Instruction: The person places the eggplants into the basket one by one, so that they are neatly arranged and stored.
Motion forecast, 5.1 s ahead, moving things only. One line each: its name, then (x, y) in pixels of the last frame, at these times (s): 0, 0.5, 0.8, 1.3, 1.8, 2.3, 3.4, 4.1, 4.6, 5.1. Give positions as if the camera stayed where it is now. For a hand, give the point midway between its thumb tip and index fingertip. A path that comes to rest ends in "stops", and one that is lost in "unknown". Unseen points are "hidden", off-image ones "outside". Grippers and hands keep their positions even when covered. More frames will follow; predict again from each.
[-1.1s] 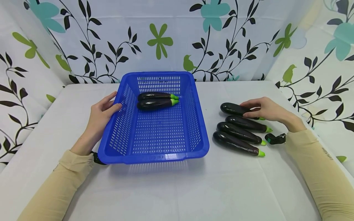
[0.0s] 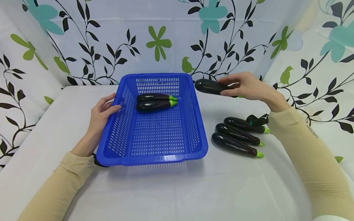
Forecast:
dark purple eggplant: (216, 88) (182, 86) (174, 86) (164, 86) (153, 90) (148, 98) (151, 111) (153, 114) stops
right hand: (216, 89) (185, 87) (177, 87) (166, 87) (153, 90) (149, 98) (150, 110) (153, 113) stops

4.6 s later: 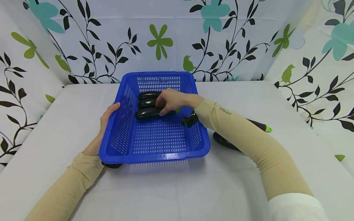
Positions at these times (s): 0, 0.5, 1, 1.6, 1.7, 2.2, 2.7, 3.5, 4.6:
right hand: (155, 112) (155, 112) (155, 112) (156, 111) (156, 111) (154, 113) (151, 108) (169, 88) (221, 102)

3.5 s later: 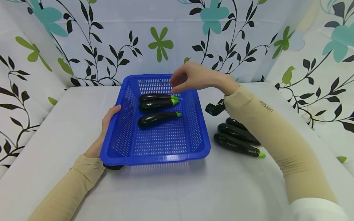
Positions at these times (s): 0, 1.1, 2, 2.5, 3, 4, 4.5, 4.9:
right hand: (169, 89) (221, 103) (242, 119) stops

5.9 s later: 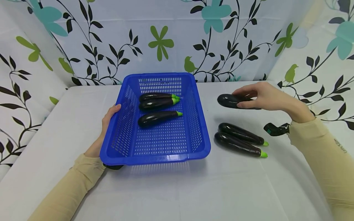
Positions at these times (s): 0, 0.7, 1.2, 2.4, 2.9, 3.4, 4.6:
dark purple eggplant: (239, 103) (219, 97) (199, 100) (152, 104) (152, 113) (150, 121) (156, 124)
right hand: (232, 101) (212, 97) (191, 100) (142, 104) (141, 113) (141, 123) (147, 125)

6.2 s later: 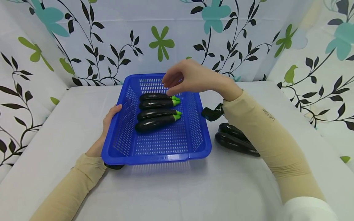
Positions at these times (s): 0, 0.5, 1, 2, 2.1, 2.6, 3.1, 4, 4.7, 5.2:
dark purple eggplant: (238, 133) (238, 133) (238, 133) (238, 133) (238, 133) (240, 132) (239, 130) (239, 127) (239, 126) (236, 118)
right hand: (163, 90) (201, 95) (226, 118) (236, 131) (235, 132) (235, 132) (235, 129) (234, 127) (234, 125) (232, 118)

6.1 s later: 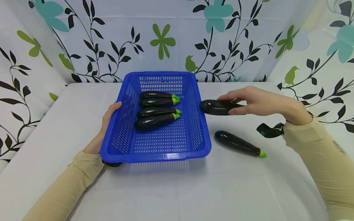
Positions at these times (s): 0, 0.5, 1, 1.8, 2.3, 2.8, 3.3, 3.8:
dark purple eggplant: (223, 108) (209, 109) (200, 109) (182, 112) (165, 113) (154, 116) (150, 126) (152, 131)
right hand: (219, 108) (205, 108) (197, 108) (178, 111) (163, 112) (148, 115) (144, 125) (147, 132)

